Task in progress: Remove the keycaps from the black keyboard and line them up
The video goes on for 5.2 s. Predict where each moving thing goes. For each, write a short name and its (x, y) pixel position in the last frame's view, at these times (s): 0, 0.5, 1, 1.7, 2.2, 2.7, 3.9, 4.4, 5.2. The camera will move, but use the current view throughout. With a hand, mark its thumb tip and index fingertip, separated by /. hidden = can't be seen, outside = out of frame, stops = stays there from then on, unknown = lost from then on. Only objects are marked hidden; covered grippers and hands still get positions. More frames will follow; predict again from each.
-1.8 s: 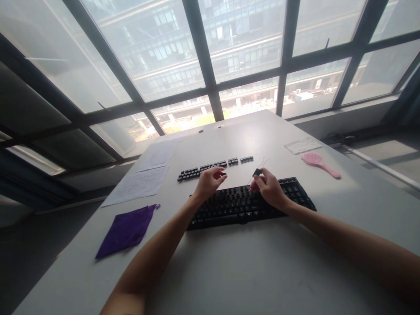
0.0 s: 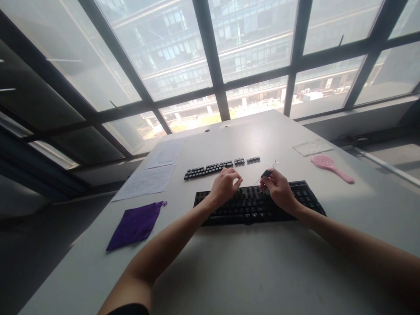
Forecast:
wire keycap puller: (267, 173) (262, 181) (254, 192) (263, 179) (266, 177) (263, 177) (278, 170) (278, 173) (276, 174)
black keycap: hidden hidden hidden (259, 190) (236, 174) (227, 171) hidden hidden hidden
black keycap: hidden hidden hidden hidden hidden hidden hidden (268, 198) (232, 172)
left hand: (242, 180)/(242, 182) (247, 193)/(251, 193) (260, 202)/(258, 200) (259, 196)/(262, 191) (238, 176)/(238, 172) (228, 171)/(229, 171) (265, 202)/(264, 195) (267, 198)/(269, 197) (232, 172)/(233, 172)
right hand: (263, 176)/(265, 180) (262, 185)/(263, 188) (259, 194)/(261, 200) (261, 184)/(262, 185) (262, 181)/(263, 183) (260, 183)/(262, 186) (273, 175)/(274, 178) stops

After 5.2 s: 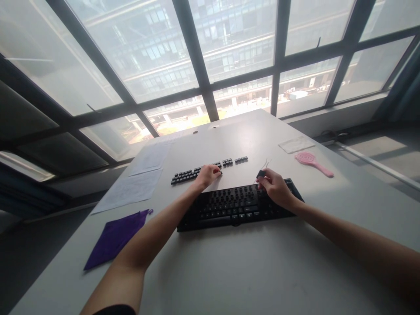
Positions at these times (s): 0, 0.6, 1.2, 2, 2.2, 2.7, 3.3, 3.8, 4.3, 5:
wire keycap puller: (262, 173) (261, 174) (266, 170) (252, 183) (243, 187) (244, 193) (253, 181) (253, 176) stops
black keyboard: (240, 206) (240, 206) (240, 206) (228, 210) stops
black keycap: hidden hidden hidden hidden hidden hidden (249, 191) (250, 190) (229, 171) (226, 168)
left hand: (220, 173)/(221, 173) (220, 169)/(221, 170) (237, 180)/(239, 182) (249, 200)/(249, 197) (245, 203)/(244, 199) (248, 205)/(246, 199) (250, 198)/(249, 196) (251, 197)/(252, 189) (230, 174)/(230, 171) (228, 169)/(228, 168)
right hand: (258, 177)/(259, 180) (258, 178)/(259, 181) (262, 174)/(262, 176) (253, 187)/(254, 190) (246, 189)/(247, 194) (249, 195)/(248, 199) (252, 188)/(252, 191) (251, 182)/(254, 184) stops

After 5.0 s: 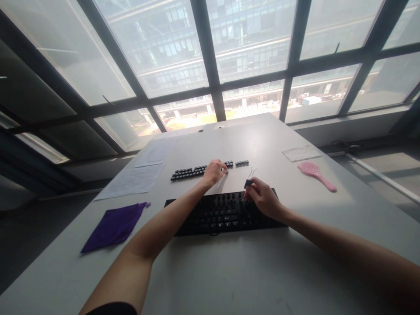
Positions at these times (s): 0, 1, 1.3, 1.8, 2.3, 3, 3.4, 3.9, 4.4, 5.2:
wire keycap puller: (249, 182) (249, 182) (253, 180) (246, 190) (245, 197) (252, 183) (255, 180) (253, 181) (253, 181) (251, 189)
black keycap: hidden hidden hidden hidden hidden (247, 194) (236, 186) (230, 173) (228, 167) (229, 169)
left hand: (227, 171)/(228, 170) (226, 169)/(228, 169) (225, 167)/(227, 167) (238, 196)/(244, 197) (249, 206)/(247, 204) (249, 202)/(252, 197) (240, 185)/(240, 183) (230, 175)/(233, 175) (229, 169)/(230, 169) (243, 198)/(249, 200)
right hand: (246, 188)/(248, 192) (246, 188)/(248, 192) (249, 185)/(250, 188) (249, 194)/(249, 197) (249, 200)/(249, 205) (251, 188)/(251, 190) (252, 184)/(253, 186) (251, 186)/(251, 189) (251, 186)/(252, 190) (253, 192)/(254, 195)

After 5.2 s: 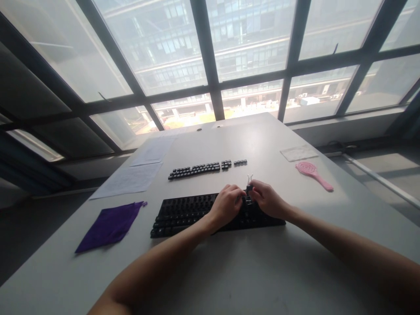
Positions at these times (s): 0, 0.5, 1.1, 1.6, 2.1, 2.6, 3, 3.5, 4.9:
wire keycap puller: (249, 188) (247, 196) (254, 181) (257, 178) (255, 179) (255, 180) (258, 177) (263, 178) (265, 187)
black keycap: hidden hidden (248, 192) (242, 188) (233, 172) (230, 167) stops
left hand: (241, 197)/(247, 199) (252, 204)/(250, 202) (250, 199)/(249, 190) (243, 187)/(244, 185) (233, 173)/(235, 174) (232, 168)/(233, 169) (232, 166)/(233, 165) (248, 194)/(253, 194) (259, 201)/(259, 199)
right hand: (251, 191)/(252, 194) (251, 196)/(253, 202) (253, 186)/(254, 188) (254, 181)/(255, 184) (252, 184)/(253, 186) (253, 184)/(253, 187) (255, 180)/(255, 183) (261, 183)/(262, 186) (262, 191)/(264, 196)

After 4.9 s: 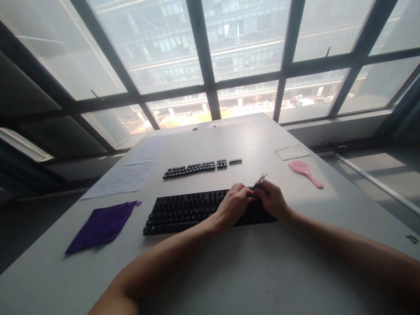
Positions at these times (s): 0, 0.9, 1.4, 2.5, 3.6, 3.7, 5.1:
black keycap: (253, 192) (254, 191) (231, 174) (230, 164) stops
left hand: (252, 198)/(252, 197) (254, 197)/(254, 193) (233, 174)/(232, 175) (231, 165)/(231, 165) (247, 194)/(252, 196) (247, 196)/(253, 197) (259, 196)/(258, 191)
right hand: (256, 189)/(257, 193) (257, 180)/(259, 184) (257, 180)/(258, 185) (258, 181)/(258, 185) (258, 191)/(258, 196) (258, 193)/(258, 198) (262, 185)/(263, 188)

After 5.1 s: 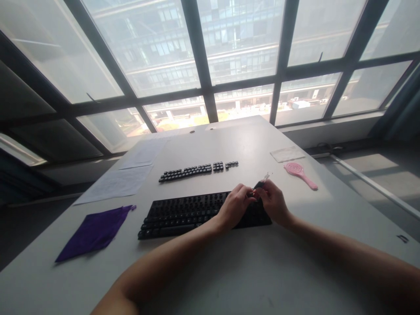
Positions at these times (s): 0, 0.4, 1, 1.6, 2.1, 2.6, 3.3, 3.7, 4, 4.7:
wire keycap puller: (260, 185) (260, 182) (261, 180) (260, 181) (261, 181) (265, 179) (268, 174) (266, 178) (261, 184) (255, 189)
black keycap: (253, 193) (255, 193) (233, 172) (234, 170) (232, 167) stops
left hand: (255, 199)/(254, 194) (252, 199)/(257, 195) (233, 173)/(233, 172) (234, 170)/(234, 170) (233, 170)/(233, 167) (234, 170)/(235, 169) (232, 167)/(232, 167) (232, 168)/(233, 169) (249, 193)/(253, 194) (249, 198)/(255, 199)
right hand: (257, 188)/(258, 191) (258, 186)/(259, 188) (259, 185)/(259, 187) (258, 186)/(259, 189) (258, 186)/(259, 189) (262, 182)/(262, 185) (266, 177)/(266, 181) (263, 180)/(263, 184) (260, 187)/(260, 191) (257, 192)/(258, 196)

